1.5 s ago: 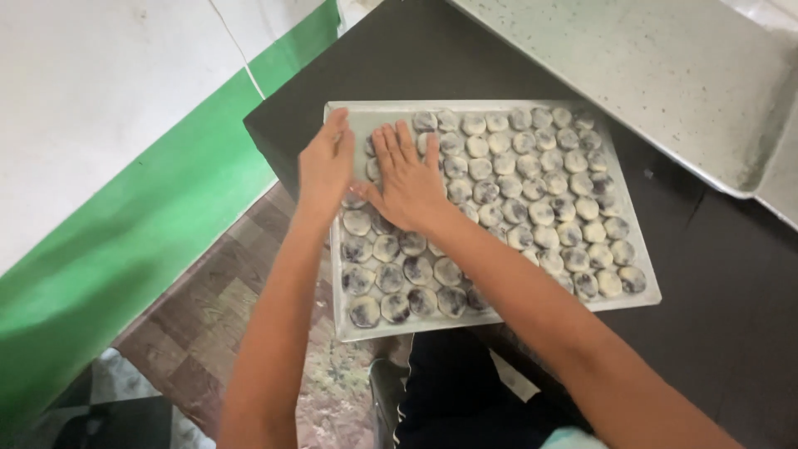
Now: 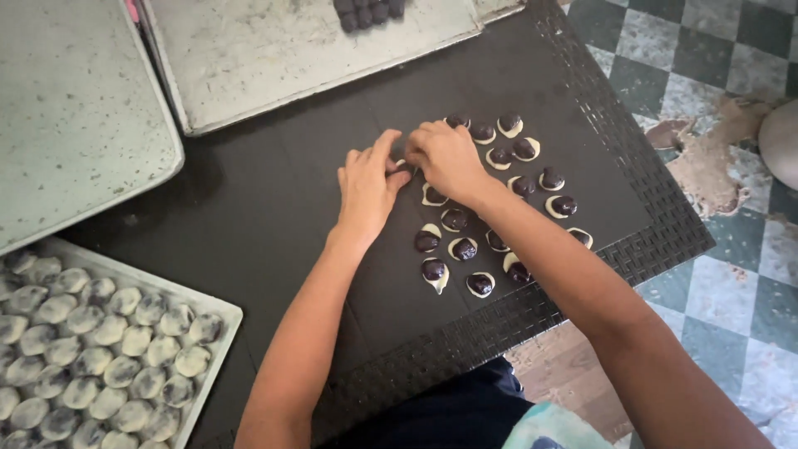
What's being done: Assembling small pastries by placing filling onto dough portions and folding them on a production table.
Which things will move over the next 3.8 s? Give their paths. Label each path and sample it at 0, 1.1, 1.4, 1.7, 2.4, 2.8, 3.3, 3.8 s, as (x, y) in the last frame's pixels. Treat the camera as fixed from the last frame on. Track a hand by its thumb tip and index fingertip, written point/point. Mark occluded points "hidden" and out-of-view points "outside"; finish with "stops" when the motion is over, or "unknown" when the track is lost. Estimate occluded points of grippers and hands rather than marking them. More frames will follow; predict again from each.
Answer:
small filled dough pastry: (401, 163) (390, 282) (369, 334) (356, 319) stops
left hand: (408, 178)/(401, 149) (383, 269)/(392, 265) (372, 317)/(378, 314) (350, 324)/(346, 289) (347, 346)/(355, 327) (356, 339)/(352, 328) (307, 346)/(280, 323) (437, 290)/(434, 275)
right hand: (409, 158)/(411, 156) (386, 289)/(384, 280) (370, 357)/(367, 346) (351, 339)/(360, 327) (353, 335)/(358, 326) (366, 336)/(366, 336) (305, 341)/(287, 276) (444, 264)/(439, 257)

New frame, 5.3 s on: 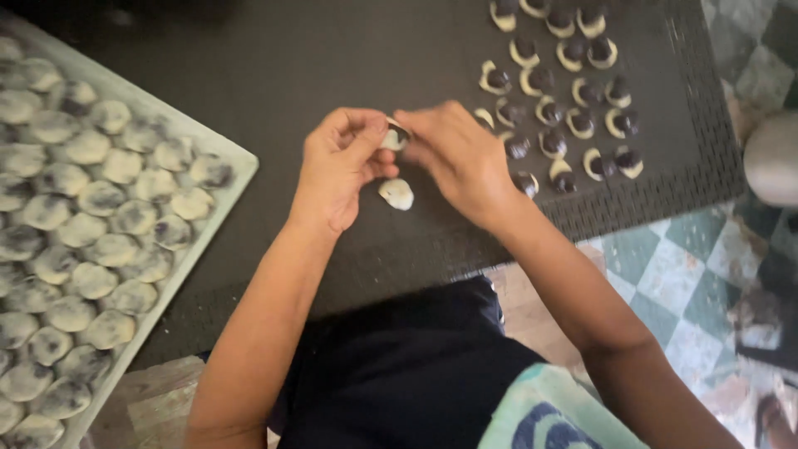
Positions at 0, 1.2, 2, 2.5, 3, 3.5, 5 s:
small filled dough pastry: (394, 135) (378, 141) stops
small filled dough pastry: (483, 118) (483, 118) (483, 118) (485, 117) (426, 134) (348, 157) (309, 225)
left hand: (385, 123)/(389, 115) (369, 151)/(356, 129) (335, 146)/(321, 138) (488, 136)/(485, 119) (481, 122)/(479, 120) (345, 176)/(359, 178) (296, 250)/(301, 237)
right hand: (407, 138)/(398, 121) (389, 154)/(389, 124) (308, 108)/(290, 43) (488, 108)/(486, 105) (484, 137)/(484, 116) (350, 179)/(350, 163) (304, 241)/(309, 234)

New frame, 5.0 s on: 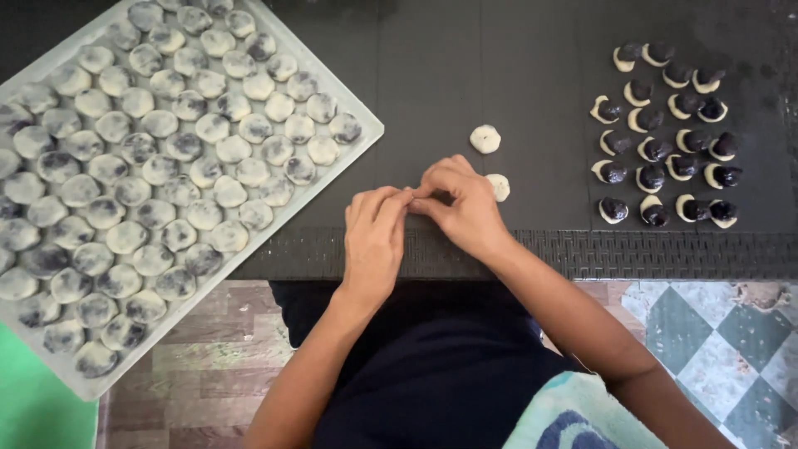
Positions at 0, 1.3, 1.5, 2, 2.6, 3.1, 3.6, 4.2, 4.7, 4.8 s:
small filled dough pastry: (612, 210) (606, 215) (606, 216) (603, 212) (608, 206) (570, 214) (552, 203) (547, 215) stops
left hand: (404, 207)/(411, 197) (599, 203)/(611, 188) (618, 217)/(621, 206) (607, 228)/(622, 207) (632, 215)/(623, 210) (606, 203)/(600, 205) (571, 204)/(599, 177) (564, 195)/(581, 176) (603, 150)/(613, 139) (622, 169)/(631, 154)
right hand: (409, 204)/(417, 197) (603, 173)/(599, 165) (626, 203)/(625, 199) (629, 227)/(644, 202) (645, 223)/(670, 200) (631, 218)/(634, 211) (588, 205)/(598, 202) (579, 184)/(590, 164) (627, 147)/(639, 130) (633, 159)/(630, 158)

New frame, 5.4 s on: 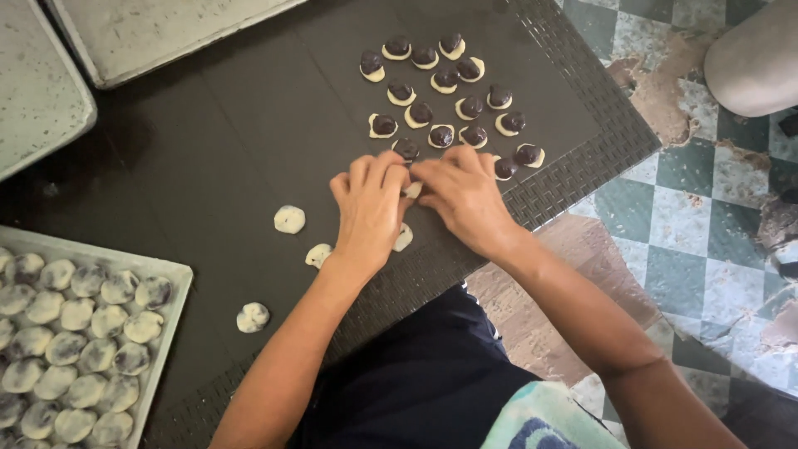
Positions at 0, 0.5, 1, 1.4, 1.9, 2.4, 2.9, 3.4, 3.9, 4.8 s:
small filled dough pastry: (413, 188) (386, 181) (378, 196) (375, 196) (371, 194) (370, 196) (362, 202) hidden hidden (371, 197)
small filled dough pastry: (405, 150) (405, 150) (405, 150) (405, 150) (405, 150) (405, 150) (404, 154) (402, 159) (400, 164) (338, 163)
left hand: (411, 198)/(404, 184) (388, 186)/(395, 183) (375, 186)/(382, 186) (353, 196)/(356, 165) (360, 202)/(362, 193) (358, 202)/(360, 198) (310, 176)/(299, 162) (408, 160)/(403, 147) (397, 171)/(390, 150) (330, 148)/(334, 155)
right hand: (416, 199)/(413, 172) (379, 205)/(379, 173) (376, 202)/(371, 191) (360, 193)/(368, 193) (365, 203)/(371, 188) (369, 197)/(370, 194) (313, 179)/(301, 117) (408, 142)/(405, 137) (397, 169)/(396, 152) (328, 162)/(324, 149)

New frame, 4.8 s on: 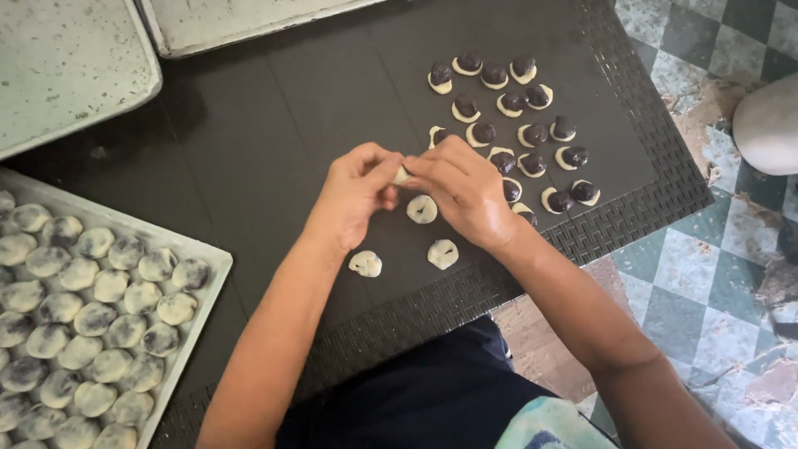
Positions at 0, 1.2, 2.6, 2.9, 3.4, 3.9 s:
small filled dough pastry: (439, 136) hidden (437, 146) (424, 124) (394, 143) (377, 142)
left hand: (399, 158)/(400, 165) (352, 185)/(353, 156) (436, 159)/(439, 128) (431, 130)/(429, 127) (396, 131)/(400, 134) (369, 160)/(368, 110)
right hand: (405, 175)/(403, 162) (356, 158)/(357, 126) (438, 152)/(443, 140) (420, 144)/(426, 115) (396, 144)/(396, 129) (376, 138)/(386, 128)

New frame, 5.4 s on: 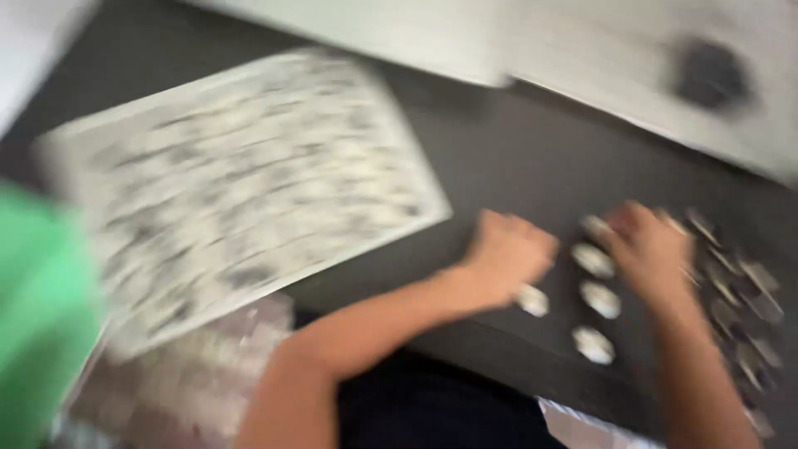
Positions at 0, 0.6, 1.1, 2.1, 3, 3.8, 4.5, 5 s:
small filled dough pastry: hidden hidden (101, 132) hidden hidden hidden (103, 156) (103, 156)
small filled dough pastry: (452, 287) (452, 287) hidden hidden hidden (83, 323) (93, 219) (99, 157)
small filled dough pastry: (594, 259) (594, 259) (594, 259) (594, 259) (559, 249) (90, 188) stops
small filled dough pastry: (596, 227) (178, 131) (154, 116) hidden hidden (106, 133) stops
left hand: (535, 257)/(531, 258) (98, 149)/(94, 134) (110, 128)/(102, 123) (45, 129)/(18, 86) (442, 285)/(442, 282) (39, 336)/(48, 319) (73, 171)/(67, 164) (77, 164)/(77, 151)
right hand: (594, 228)/(606, 221) (170, 148)/(159, 131) (144, 114)/(140, 102) (107, 178)/(91, 129) (550, 250)/(567, 248) (90, 188)/(82, 178) (132, 172)/(118, 167) (135, 171)/(124, 168)

